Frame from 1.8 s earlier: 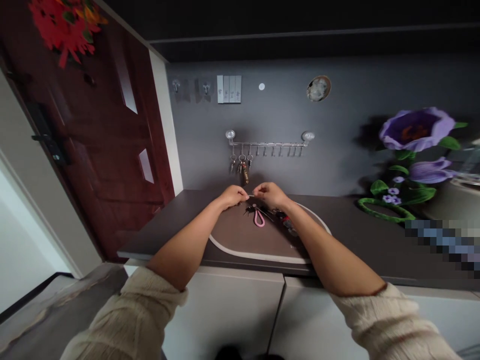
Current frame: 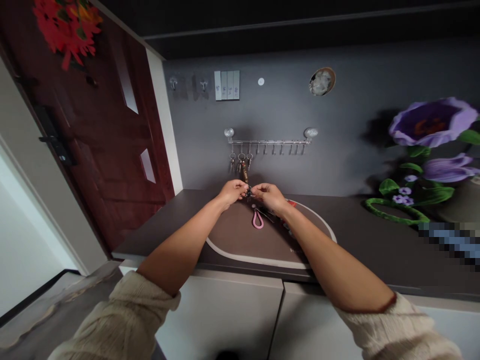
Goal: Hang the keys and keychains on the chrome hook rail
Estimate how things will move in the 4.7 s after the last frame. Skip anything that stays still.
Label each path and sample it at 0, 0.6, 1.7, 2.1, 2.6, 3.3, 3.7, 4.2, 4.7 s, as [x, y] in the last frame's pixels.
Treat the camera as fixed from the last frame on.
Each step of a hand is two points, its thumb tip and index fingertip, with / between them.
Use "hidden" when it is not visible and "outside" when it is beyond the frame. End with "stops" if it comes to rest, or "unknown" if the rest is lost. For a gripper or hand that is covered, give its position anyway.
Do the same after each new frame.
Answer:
black-headed keys on ring: [249, 194] [251, 189] [260, 159] hidden hidden [257, 161] stops
left hand: [248, 186]/[248, 188] [252, 182]/[251, 184] [251, 186]/[250, 191] [249, 185]/[249, 190] [249, 185]/[249, 189] [251, 191]/[251, 191] [257, 200]/[258, 201] [258, 204]/[260, 205] [261, 201]/[261, 203]
right hand: [253, 191]/[252, 192] [254, 185]/[255, 187] [264, 153]/[263, 154] unknown

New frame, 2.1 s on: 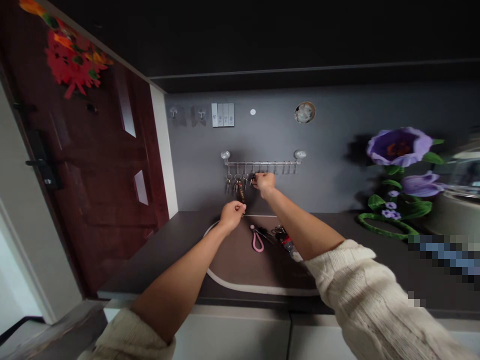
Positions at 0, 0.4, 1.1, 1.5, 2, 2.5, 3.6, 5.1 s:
black-headed keys on ring: [265, 232] [265, 232] [265, 232] [265, 232] [263, 231] [262, 229] [258, 215] [261, 179]
left hand: [246, 205]/[246, 210] [245, 205]/[245, 209] [248, 211]/[248, 211] [255, 221]/[256, 222] [256, 224]/[257, 225] [259, 222]/[259, 224] [256, 208]/[256, 209] [254, 209]/[255, 211]

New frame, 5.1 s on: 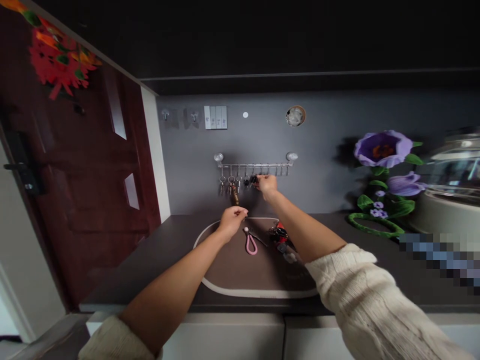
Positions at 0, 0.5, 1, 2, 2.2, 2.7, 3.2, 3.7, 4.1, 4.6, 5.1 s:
pink loop keychain: [251, 243] [251, 243] [251, 243] [251, 243] [251, 243] [250, 243] [250, 241] [249, 237] [249, 232] [247, 225] [258, 211]
left hand: [247, 211]/[249, 213] [247, 211]/[248, 213] [245, 213]/[246, 213] [246, 228]/[246, 229] [246, 228]/[246, 230] [248, 229]/[247, 229] [246, 226]/[246, 222] [248, 221]/[247, 222] [248, 212]/[247, 214] [247, 206]/[246, 206] [256, 194]/[255, 194]
right hand: [257, 176]/[255, 178] [257, 179]/[255, 181] [259, 186]/[256, 187] [249, 227]/[252, 229] [249, 229]/[253, 232] [251, 228]/[254, 232] [252, 225]/[252, 228] [253, 216]/[252, 218] [252, 208]/[253, 211] [250, 208]/[251, 210] [260, 194]/[260, 197]

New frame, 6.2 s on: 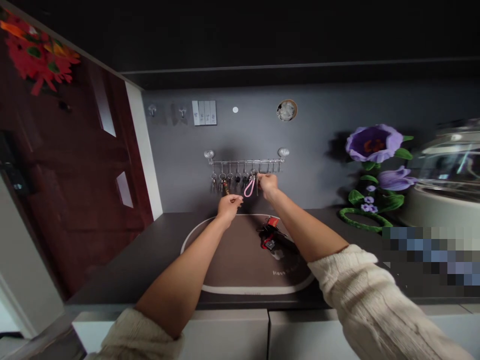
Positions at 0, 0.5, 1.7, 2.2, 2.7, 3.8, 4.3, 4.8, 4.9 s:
keys with red strap: [267, 243] [267, 243] [267, 243] [265, 240] [265, 239] [264, 224] [259, 216] [254, 219] [254, 218]
left hand: [242, 198]/[244, 199] [242, 198]/[244, 200] [258, 221]/[257, 220] [260, 232]/[259, 230] [262, 232]/[261, 230] [266, 227]/[262, 216] [255, 209]/[252, 205] [255, 203]/[254, 203] [256, 203]/[254, 203]
right hand: [256, 174]/[256, 176] [255, 177]/[255, 180] [265, 203]/[265, 202] [270, 240]/[272, 241] [269, 236]/[268, 239] [268, 206]/[270, 209] [271, 203]/[273, 206] [261, 211]/[261, 209] [260, 211]/[258, 212]

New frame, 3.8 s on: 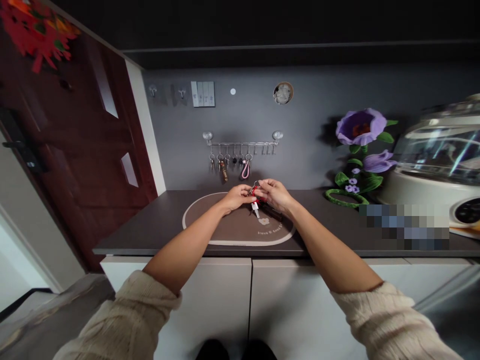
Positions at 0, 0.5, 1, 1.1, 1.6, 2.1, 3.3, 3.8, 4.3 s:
keys with red strap: [256, 198] [252, 191] [247, 193] [247, 193] [246, 192] [254, 173] hidden [254, 166] [255, 167]
left hand: [257, 199]/[255, 191] [248, 185]/[246, 182] [248, 179]/[247, 180] [249, 179]/[248, 180] [249, 179]/[248, 178] [252, 170]/[251, 169] [248, 180]/[248, 181] [248, 181]/[248, 182] [249, 184]/[249, 184]
right hand: [260, 182]/[262, 185] [262, 179]/[264, 182] [252, 185]/[253, 185] [251, 185]/[251, 187] [253, 177]/[253, 179] [255, 160]/[256, 162] unknown

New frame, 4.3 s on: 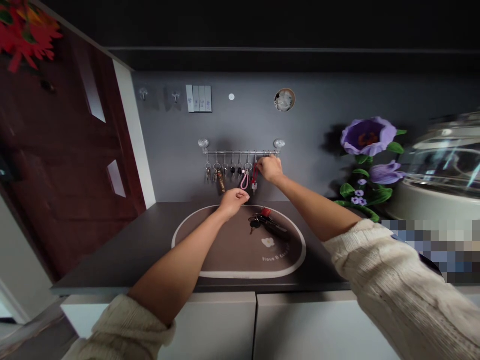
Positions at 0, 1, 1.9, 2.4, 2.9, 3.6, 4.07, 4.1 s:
black key fob bunch: [255, 222] [255, 222] [258, 219] [258, 212] [258, 212] [253, 204] [256, 197] [256, 196]
left hand: [249, 197]/[249, 197] [248, 211]/[249, 210] [250, 212]/[251, 212] [252, 201]/[253, 199] [257, 201]/[257, 201] [253, 193]/[253, 194] [252, 191]/[252, 190] [252, 191]/[252, 189]
right hand: [259, 164]/[259, 168] [256, 214]/[257, 215] [259, 213]/[260, 217] [259, 199]/[262, 204] [259, 194]/[260, 198] [260, 194]/[258, 196] [263, 186]/[262, 190] [264, 185]/[263, 189]

